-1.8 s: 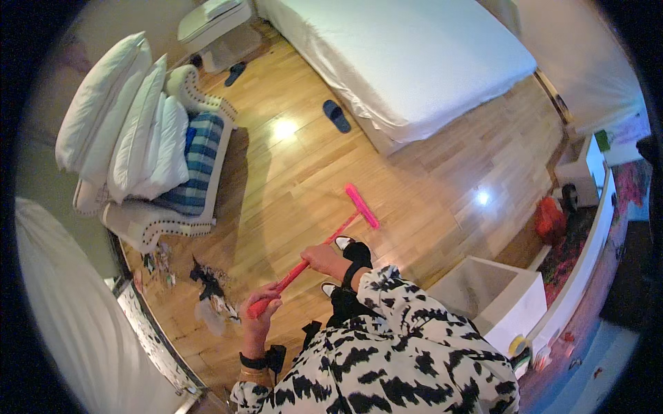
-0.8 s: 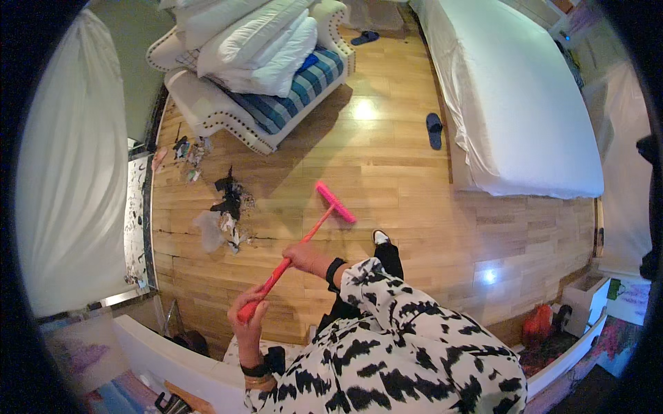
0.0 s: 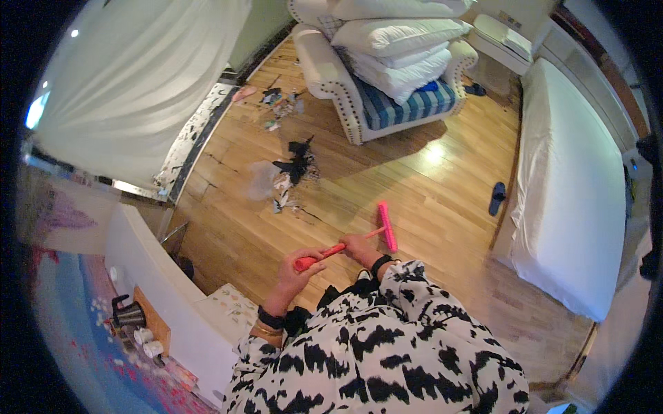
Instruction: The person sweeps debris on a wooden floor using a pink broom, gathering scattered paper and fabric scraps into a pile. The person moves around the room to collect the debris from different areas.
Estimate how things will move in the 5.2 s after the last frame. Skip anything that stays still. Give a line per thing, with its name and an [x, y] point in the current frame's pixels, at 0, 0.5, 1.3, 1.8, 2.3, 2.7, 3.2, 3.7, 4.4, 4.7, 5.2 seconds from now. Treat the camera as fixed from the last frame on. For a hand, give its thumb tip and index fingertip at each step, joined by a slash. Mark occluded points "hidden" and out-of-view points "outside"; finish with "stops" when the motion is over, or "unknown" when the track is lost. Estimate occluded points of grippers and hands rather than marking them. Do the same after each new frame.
pink broom: [369, 235] [339, 217] [379, 259] [313, 220] [296, 191] [299, 176] [288, 205] [295, 202] [291, 195] [299, 205] [292, 194]
left hand: [323, 266]/[321, 261] [301, 283]/[297, 274] [357, 273]/[358, 263] [288, 237]/[286, 230] [269, 192]/[266, 179] [293, 211]/[285, 191] [314, 215]/[314, 211] [319, 215]/[320, 214] [323, 207]/[319, 202] [323, 220]/[322, 217] [321, 207]/[321, 203]
right hand: [338, 252]/[342, 248] [322, 237]/[324, 234] [376, 261]/[383, 258] [318, 232]/[322, 228] [309, 209]/[311, 205] [303, 185]/[306, 180] [282, 211]/[284, 206] [292, 224]/[290, 220] [283, 204]/[284, 198] [294, 220]/[294, 214] [283, 203]/[283, 197]

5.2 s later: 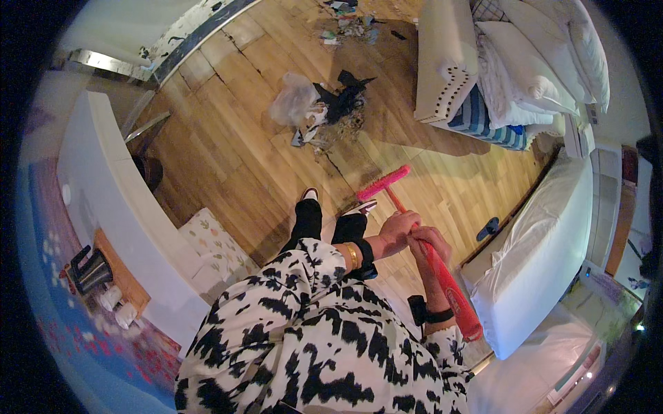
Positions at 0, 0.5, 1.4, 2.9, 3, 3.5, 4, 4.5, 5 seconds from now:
pink broom: [401, 209] [384, 207] [392, 204] [377, 136] [378, 139] [336, 170] [332, 120] [381, 128] [349, 98]
pile of paper, plastic and black fabric scraps: [325, 108] [325, 108] [325, 108] [325, 108] [325, 108] [325, 108] [322, 104] [346, 77] [347, 78]
left hand: [417, 233]/[416, 226] [398, 234]/[396, 228] [405, 232]/[404, 220] [396, 158]/[396, 156] [398, 162]/[397, 160] [338, 171]/[335, 165] [334, 120]/[330, 126] [370, 134]/[368, 132] [352, 106]/[349, 108]
right hand: [408, 239]/[414, 236] [377, 230]/[381, 227] [386, 238]/[391, 234] [388, 162]/[393, 156] [391, 170]/[396, 163] [352, 179]/[354, 173] [342, 125]/[343, 118] [410, 138]/[414, 130] [357, 95]/[358, 89]

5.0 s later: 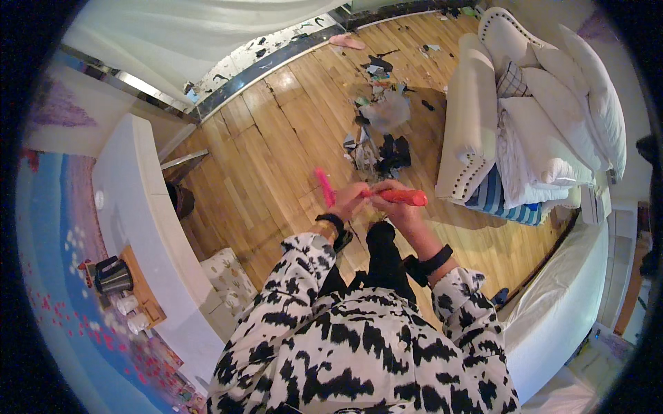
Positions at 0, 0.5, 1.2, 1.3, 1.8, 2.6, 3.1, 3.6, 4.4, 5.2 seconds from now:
pink broom: [367, 194] [383, 235] [400, 203] [405, 217] [421, 220] [454, 179] [394, 129] [349, 176] [383, 130] [416, 49]
pile of paper, plastic and black fabric scraps: [377, 148] [380, 150] [392, 146] [387, 145] [395, 139] [386, 88] [373, 90] [368, 93] [367, 83] [386, 66]
left hand: [370, 197]/[368, 197] [381, 238]/[378, 235] [393, 202]/[394, 198] [397, 217]/[400, 211] [418, 209]/[420, 205] [455, 189]/[448, 190] [413, 153]/[412, 151] [349, 189]/[347, 187] [383, 151]/[378, 149] [415, 66]/[414, 65]
right hand: [371, 200]/[373, 193] [395, 251]/[395, 242] [408, 235]/[408, 227] [419, 248]/[422, 240] [430, 210]/[428, 202] [474, 190]/[474, 183] [434, 156]/[438, 149] [373, 157]/[369, 156] [409, 105]/[407, 102] [434, 34]/[431, 29]

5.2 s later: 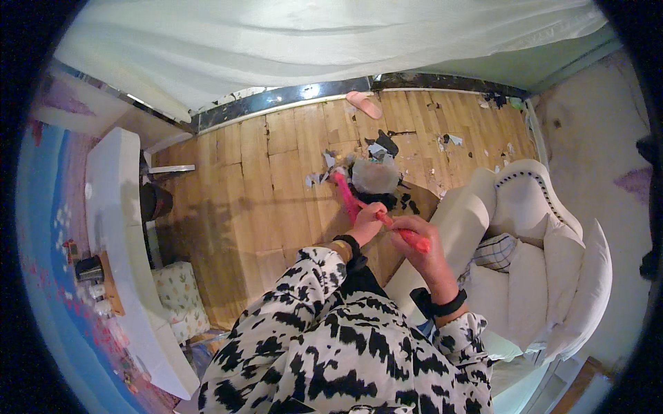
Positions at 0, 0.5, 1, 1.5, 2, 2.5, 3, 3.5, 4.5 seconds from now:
pink broom: [382, 217] [391, 219] [316, 202] [379, 157] [370, 141] [358, 120] [400, 146] [389, 162] [450, 119]
pile of paper, plastic and black fabric scraps: [371, 178] [396, 163] [375, 148] [382, 130] [392, 118] [409, 130] [422, 125] [428, 130] [460, 109]
left hand: [384, 216]/[384, 214] [386, 219]/[386, 216] [318, 208]/[317, 207] [386, 173]/[384, 171] [372, 154]/[372, 153] [367, 141]/[367, 139] [402, 184]/[403, 179] [383, 178]/[378, 175] [440, 137]/[439, 135]
right hand: [393, 237]/[394, 229] [415, 254]/[419, 247] [337, 208]/[337, 200] [385, 166]/[389, 155] [387, 151]/[391, 144] [387, 136]/[389, 136] [425, 187]/[428, 186] [415, 162]/[420, 160] [467, 121]/[473, 117]

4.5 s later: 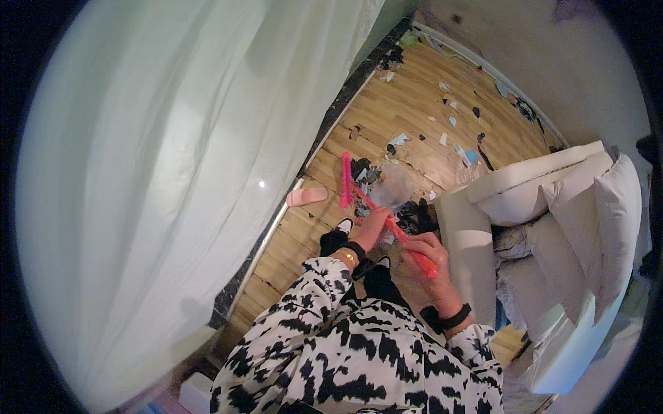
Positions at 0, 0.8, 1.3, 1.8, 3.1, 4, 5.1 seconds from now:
pink broom: [387, 221] [359, 186] [371, 296] [378, 339] [394, 252] [384, 220] [393, 202]
pile of paper, plastic and black fabric scraps: [387, 197] [379, 173] [384, 206] [390, 225] [388, 162] [405, 167] [387, 145]
left hand: [392, 221]/[390, 219] [368, 196]/[363, 192] [372, 297]/[374, 289] [368, 334]/[380, 334] [368, 274]/[381, 269] [363, 237]/[370, 234] [367, 211]/[369, 203]
right hand: [405, 254]/[408, 245] [365, 223]/[369, 211] [360, 314]/[370, 313] [364, 333]/[373, 330] [356, 261]/[363, 258] [345, 234]/[352, 226] [357, 189]/[359, 184]

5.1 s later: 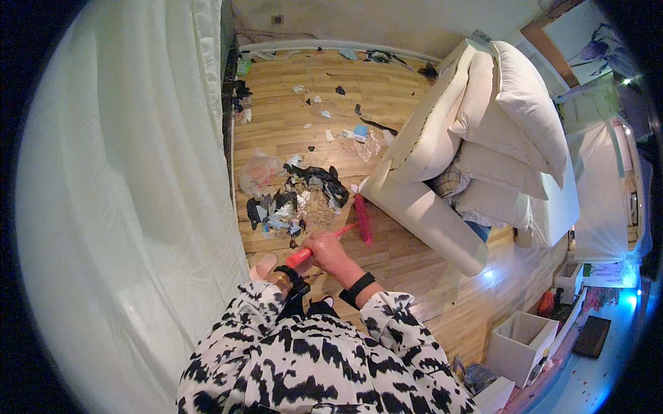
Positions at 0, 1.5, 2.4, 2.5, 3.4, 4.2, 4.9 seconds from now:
pink broom: [338, 234] [357, 279] [326, 213] [334, 229] [321, 257] [293, 188] [302, 183]
pile of paper, plastic and black fabric scraps: [295, 195] [271, 204] [263, 195] [266, 196] [265, 193] [275, 172] [287, 137]
left hand: [322, 254]/[318, 247] [366, 281]/[369, 268] [358, 232]/[361, 224] [365, 250]/[368, 241] [327, 261]/[330, 254] [294, 188]/[303, 183] [307, 194]/[307, 191]
right hand: [308, 254]/[306, 249] [347, 280]/[347, 274] [342, 241]/[349, 235] [350, 263]/[357, 256] [320, 277]/[324, 269] [294, 181]/[295, 179] [318, 163]/[317, 163]

